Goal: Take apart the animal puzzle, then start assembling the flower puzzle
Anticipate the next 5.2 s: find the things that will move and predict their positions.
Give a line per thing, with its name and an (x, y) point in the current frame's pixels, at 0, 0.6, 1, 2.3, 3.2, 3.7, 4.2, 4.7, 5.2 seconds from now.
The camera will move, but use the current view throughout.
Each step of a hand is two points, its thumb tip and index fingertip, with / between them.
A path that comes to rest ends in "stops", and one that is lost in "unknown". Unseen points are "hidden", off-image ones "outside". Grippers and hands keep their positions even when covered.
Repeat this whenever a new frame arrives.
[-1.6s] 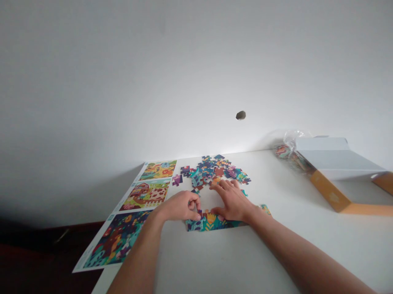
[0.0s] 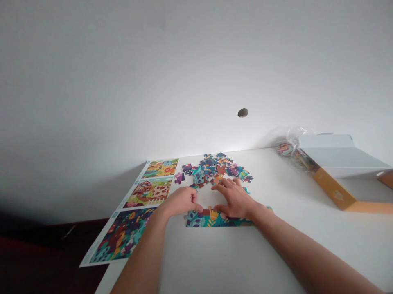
teal puzzle piece with dark blue leaves: (194, 220) (199, 227) stops
teal and violet puzzle piece: hidden (199, 175) (199, 175) (199, 172) (196, 212) (198, 175) (198, 171) stops
left hand: (201, 210)/(192, 205) (200, 186)/(196, 187) (198, 184)/(197, 169) (204, 181)/(207, 177) (203, 204)/(198, 202) (202, 179)/(198, 182) (181, 178)/(181, 176) (182, 181)/(182, 174) (182, 177)/(179, 173)
right hand: (216, 209)/(213, 189) (223, 193)/(221, 184) (226, 185)/(226, 176) (220, 191)/(218, 177) (216, 219)/(209, 195) (219, 186)/(219, 183) (229, 180)/(232, 188) stops

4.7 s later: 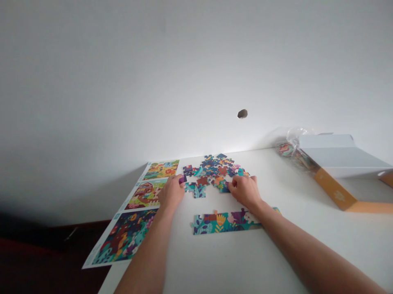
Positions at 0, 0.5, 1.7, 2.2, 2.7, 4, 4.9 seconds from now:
purple puzzle piece: (182, 179) (181, 179) (188, 232) (190, 240) (191, 236) (193, 241) (205, 225)
left hand: (183, 182)/(183, 175) (183, 178)/(180, 174) (184, 231)/(180, 240) (190, 261)/(198, 228) (196, 245)/(196, 227) (203, 250)/(201, 234) (212, 230)/(207, 215)
right hand: (231, 182)/(234, 189) (229, 182)/(232, 188) (231, 227)/(225, 223) (226, 243)/(215, 218) (224, 253)/(216, 228) (222, 251)/(217, 227) (211, 253)/(212, 228)

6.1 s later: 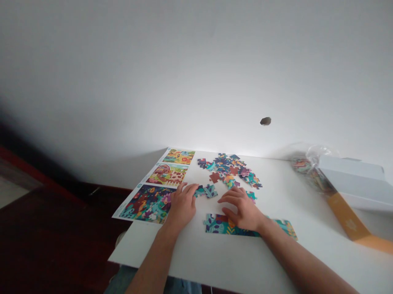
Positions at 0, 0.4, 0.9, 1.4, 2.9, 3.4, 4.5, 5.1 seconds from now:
turquoise patterned puzzle piece: (200, 191) (194, 201) (199, 201) (194, 210) (200, 218) (205, 220) hidden hidden
navy, green and purple puzzle piece: (233, 185) (233, 185) (233, 185) (233, 185) (233, 185) (233, 185) (234, 185) (217, 201)
left hand: (192, 196)/(199, 185) (197, 203)/(197, 195) (198, 201)/(207, 192) (194, 215)/(205, 200) (203, 228)/(214, 210) (208, 225)/(219, 213) (211, 210)/(210, 195) (209, 202)/(212, 203)
right hand: (225, 211)/(218, 205) (220, 235)/(212, 198) (220, 230)/(212, 206) (218, 231)/(215, 213) (220, 237)/(215, 214) (217, 231)/(217, 215) (233, 192)/(234, 183) (223, 197)/(222, 200)

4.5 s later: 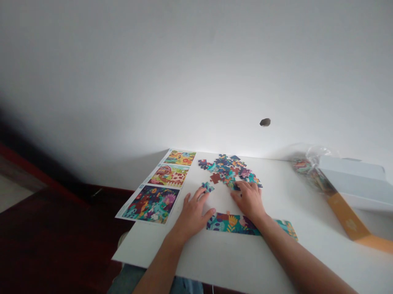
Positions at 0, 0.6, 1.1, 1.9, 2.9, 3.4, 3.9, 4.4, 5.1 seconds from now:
navy, green and purple puzzle piece: (234, 185) (217, 201) (212, 197) (200, 212) (201, 218) (201, 219) (202, 218) (209, 205) hidden
left hand: (212, 209)/(211, 195) (210, 202)/(212, 203) (207, 198)/(206, 196) (200, 207)/(207, 204) (203, 229)/(208, 213) (203, 229)/(208, 214) (204, 229)/(209, 213) (211, 211)/(211, 198) (206, 202)/(208, 196)
right hand: (233, 192)/(234, 183) (224, 196)/(222, 200) (218, 209)/(214, 203) (223, 205)/(218, 199) (223, 206)/(217, 203) (222, 206)/(217, 205) (221, 206)/(217, 206) (216, 223)/(216, 216) (240, 182)/(241, 192)

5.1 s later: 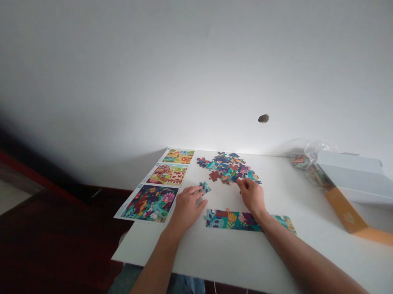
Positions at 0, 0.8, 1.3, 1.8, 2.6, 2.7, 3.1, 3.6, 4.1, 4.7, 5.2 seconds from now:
pink and teal puzzle piece with orange back: hidden hidden hidden (238, 188) (220, 212) (219, 213) (200, 204) (199, 212) (198, 217) (199, 215) (214, 213)
left hand: (205, 200)/(207, 193) (200, 201)/(201, 200) (196, 197)/(203, 195) (203, 200)/(206, 194) (226, 225)/(225, 211) (225, 221)/(225, 210) (200, 194)/(200, 202) (202, 221)/(205, 206) (200, 224)/(204, 214) (201, 221)/(205, 212) (217, 219)/(220, 204)
right hand: (238, 179)/(240, 189) (244, 177)/(241, 181) (243, 192)/(244, 184) (234, 185)/(231, 187) (224, 193)/(223, 198) (224, 194)/(222, 198) (219, 214)/(217, 211) (219, 224)/(218, 213) (219, 232)/(217, 212) (219, 231)/(218, 213) (217, 209)/(223, 216)

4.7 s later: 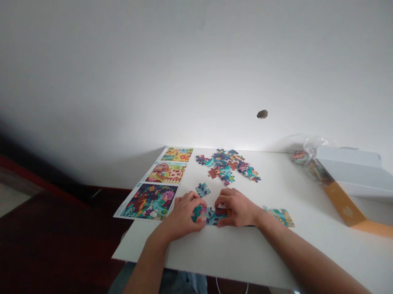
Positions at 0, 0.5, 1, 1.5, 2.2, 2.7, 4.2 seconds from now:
pink and teal puzzle piece with orange back: (199, 212) (213, 210) (227, 172) stops
light blue leafy puzzle piece: (203, 189) (203, 189) (202, 195) (200, 200) (200, 212) stops
left hand: (201, 218)/(205, 210) (216, 216)/(219, 201) (199, 202)/(203, 195) (202, 204)/(206, 191) (199, 218)/(210, 206) (200, 218)/(210, 205) (203, 216)/(212, 206)
right hand: (219, 228)/(217, 209) (217, 206)/(223, 213) (233, 183)/(236, 169) (218, 232)/(212, 215) (219, 223)/(211, 213) (216, 222)/(210, 211) (217, 220)/(212, 210)

